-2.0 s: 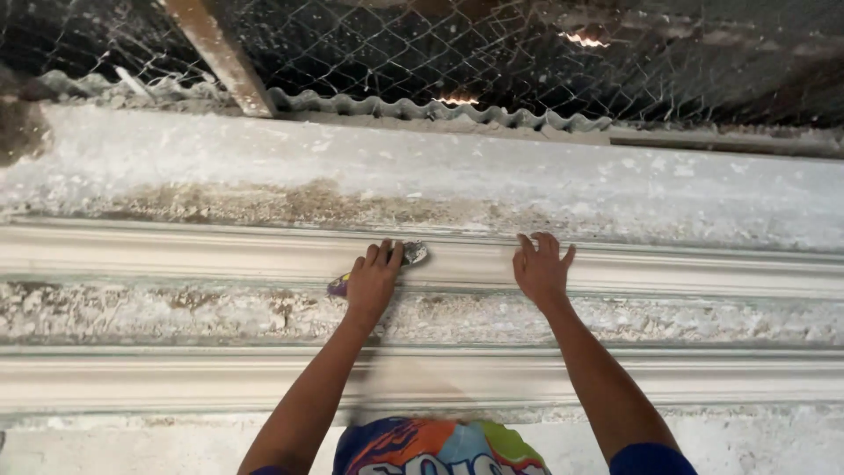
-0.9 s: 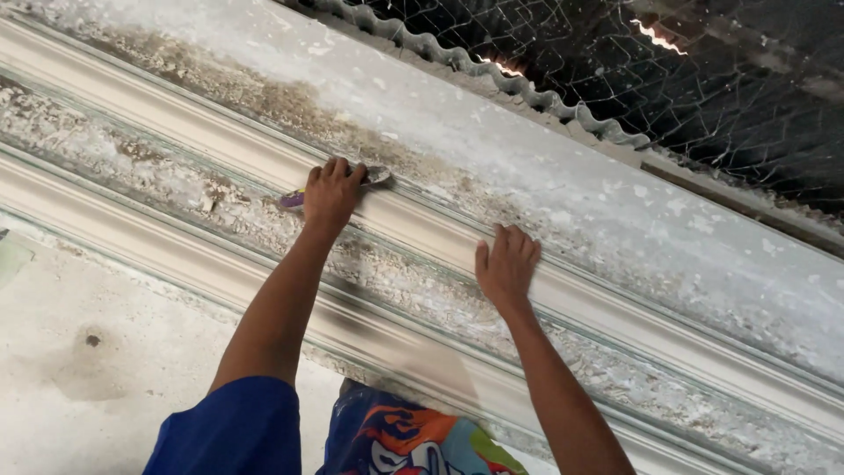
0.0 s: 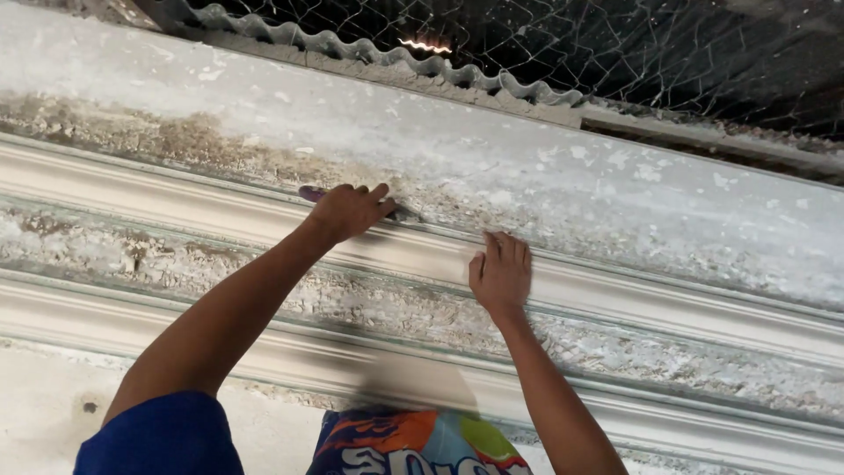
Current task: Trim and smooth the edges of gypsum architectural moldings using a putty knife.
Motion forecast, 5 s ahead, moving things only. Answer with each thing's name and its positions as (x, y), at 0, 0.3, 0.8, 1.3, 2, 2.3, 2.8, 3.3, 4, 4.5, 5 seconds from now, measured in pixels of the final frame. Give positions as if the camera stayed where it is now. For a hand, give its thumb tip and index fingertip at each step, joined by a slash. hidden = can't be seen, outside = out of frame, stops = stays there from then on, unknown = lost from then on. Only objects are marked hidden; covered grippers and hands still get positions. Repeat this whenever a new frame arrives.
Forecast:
purple-handled putty knife: (356, 203) (351, 200) (386, 206) (417, 215) (491, 219) (488, 217) (525, 222) (556, 227) (577, 225) (410, 248) (405, 238)
left hand: (370, 207)/(385, 200) (360, 213)/(377, 209) (406, 226)/(403, 218) (437, 236)/(436, 228) (494, 227)/(502, 227) (502, 232)/(495, 232) (532, 235)/(528, 233) (564, 239)/(564, 239) (586, 237)/(591, 230) (426, 239)/(437, 218) (423, 227)/(430, 205)
right hand: (479, 251)/(484, 233) (479, 251)/(486, 233) (482, 254)/(488, 233) (537, 267)/(545, 245) (543, 261)/(548, 242) (556, 265)/(564, 245) (576, 262)/(580, 242) (598, 263)/(604, 246) (626, 268)/(633, 246) (597, 284)/(617, 266) (567, 330)/(573, 314)

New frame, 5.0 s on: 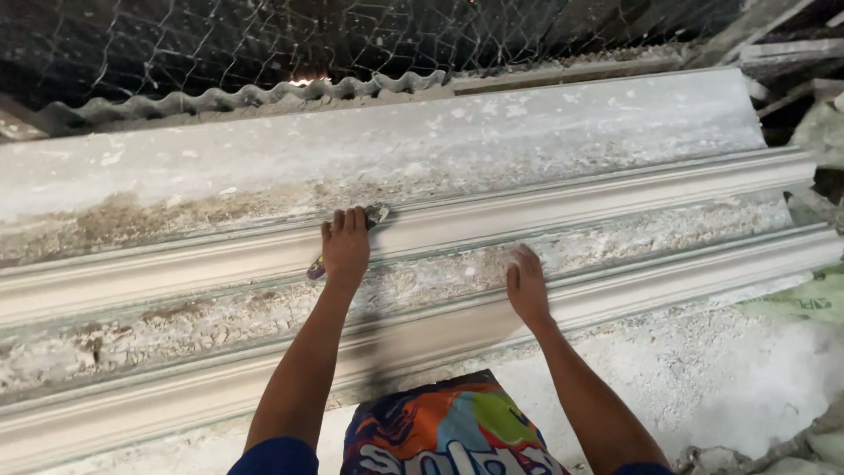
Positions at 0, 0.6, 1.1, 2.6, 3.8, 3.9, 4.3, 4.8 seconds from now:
purple-handled putty knife: (348, 243) (334, 252) (352, 265) (578, 334) (548, 308) (532, 292) (480, 248) (525, 232)
left hand: (360, 227)/(359, 208) (348, 242)/(342, 222) (365, 247)/(347, 230) (592, 342)/(579, 335) (559, 299)/(547, 296) (548, 282)/(540, 274) (500, 253)/(495, 238) (533, 237)/(537, 235)
right hand: (512, 264)/(512, 249) (595, 264)/(595, 266) (618, 265)/(613, 265) (616, 323)/(603, 323) (603, 288)/(599, 278) (605, 275)/(607, 259) (591, 231)/(589, 217) (600, 237)/(599, 221)

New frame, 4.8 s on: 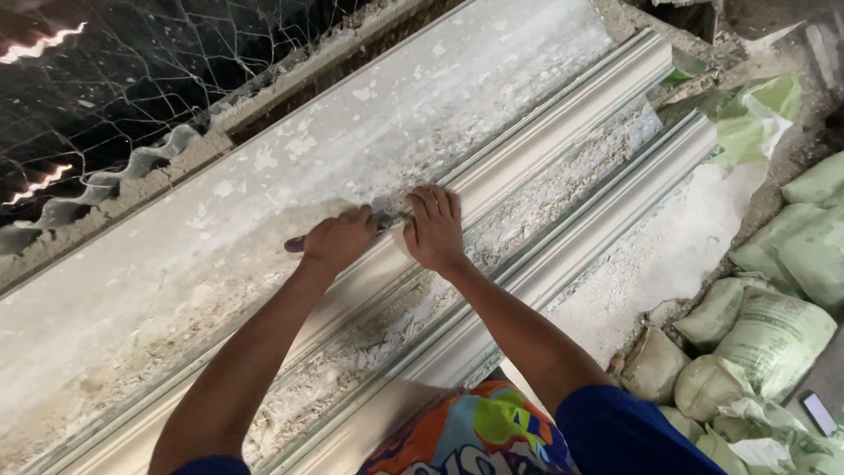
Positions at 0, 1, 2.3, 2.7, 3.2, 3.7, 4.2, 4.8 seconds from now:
purple-handled putty knife: (346, 231) (356, 229) (403, 213) (410, 207) (425, 200) (462, 175) (472, 167) (488, 144)
left hand: (355, 235)/(364, 226) (381, 231)/(384, 217) (429, 221)/(427, 210) (427, 214)/(433, 203) (443, 202)/(446, 194) (474, 178)/(476, 175) (487, 167)/(487, 167) (499, 145)/(502, 146)
right hand: (407, 216)/(405, 196) (476, 193)/(478, 160) (547, 170)/(549, 142) (549, 165)/(552, 136) (550, 164)/(553, 138) (550, 168)/(551, 139) (546, 171)/(551, 143) (538, 166)/(545, 139)

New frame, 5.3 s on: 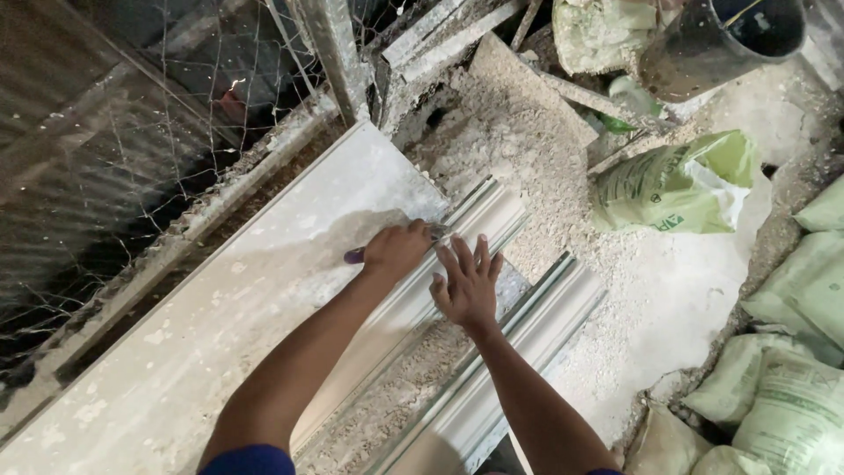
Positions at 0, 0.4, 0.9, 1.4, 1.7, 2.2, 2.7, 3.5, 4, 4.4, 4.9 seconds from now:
purple-handled putty knife: (398, 244) (404, 242) (414, 233) (443, 204) (449, 200) (452, 197) (400, 198) (412, 152) (409, 189) (407, 233) outside
left hand: (411, 241)/(415, 240) (419, 240)/(423, 233) (429, 233)/(431, 230) (454, 203)/(454, 202) (463, 192)/(459, 197) (482, 192)/(461, 193) (399, 201)/(392, 208) (420, 158)/(421, 147) (417, 195)/(408, 196) (412, 249)/(402, 247) outside
right hand: (435, 275)/(437, 244) (437, 275)/(438, 245) (442, 273)/(444, 243) (441, 275)/(443, 244) (441, 277)/(443, 244) (440, 280)/(443, 250) (440, 276)/(441, 242) (441, 272)/(443, 239) (439, 273)/(441, 239) (446, 257)/(447, 226) (389, 401)/(373, 389)

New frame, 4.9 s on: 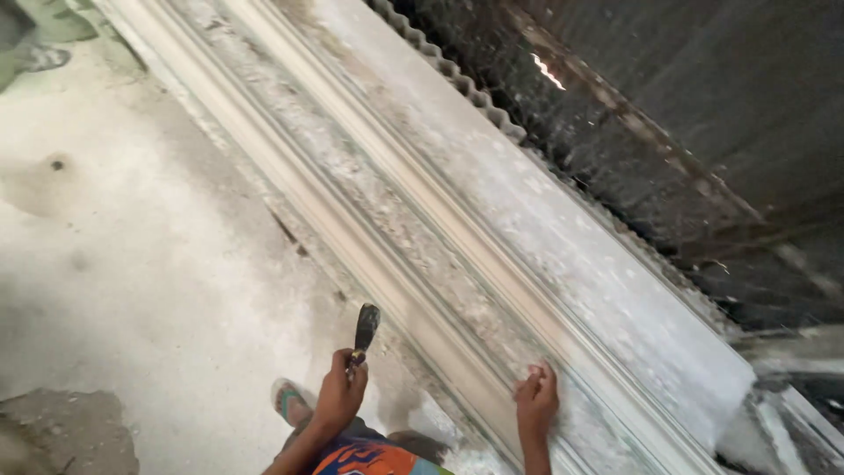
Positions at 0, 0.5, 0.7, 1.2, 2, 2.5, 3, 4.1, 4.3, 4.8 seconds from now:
purple-handled putty knife: (360, 348) (203, 279) (189, 231) (139, 139) outside outside outside outside outside outside
left hand: (365, 370)/(356, 354) (208, 292)/(211, 277) (188, 242)/(200, 235) (136, 137)/(142, 144) outside/(75, 1) outside outside outside/(165, 3) outside/(165, 2) outside
right hand: (535, 374)/(541, 360) (339, 250)/(329, 245) (263, 205)/(266, 193) (143, 88)/(154, 86) (156, 37)/(160, 45) (139, 8)/(158, 7) (151, 4)/(168, 3) outside outside outside/(179, 8)

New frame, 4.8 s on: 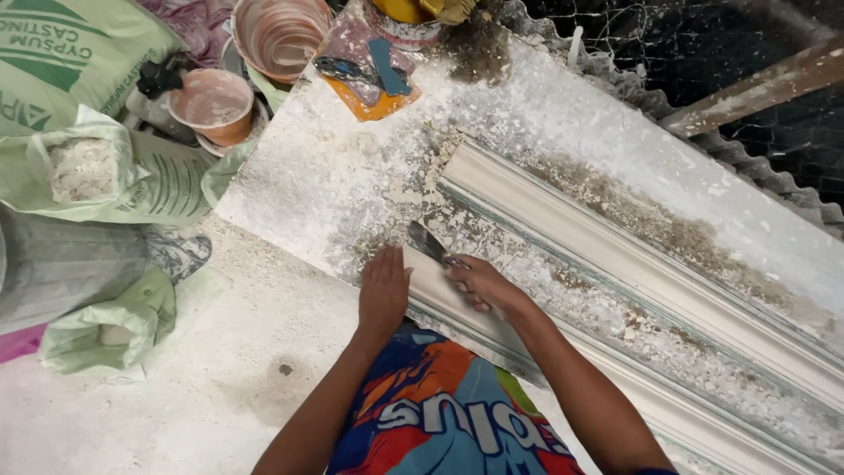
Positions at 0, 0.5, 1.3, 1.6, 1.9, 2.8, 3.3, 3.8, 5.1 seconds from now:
purple-handled putty knife: (447, 261) (475, 275) (424, 279) (358, 235) (355, 225) (388, 231) (391, 236) (368, 230) (391, 234)
left hand: (411, 266)/(398, 243) (415, 269)/(396, 247) (415, 296)/(413, 278) (355, 242)/(358, 230) (348, 228)/(365, 221) (375, 233)/(386, 235) (379, 236)/(399, 232) (348, 223)/(375, 224) (375, 228)/(400, 233)
right hand: (447, 269)/(445, 259) (474, 279)/(471, 269) (422, 302)/(423, 281) (460, 306)/(490, 287) (458, 309)/(489, 293) (443, 298)/(485, 290) stops

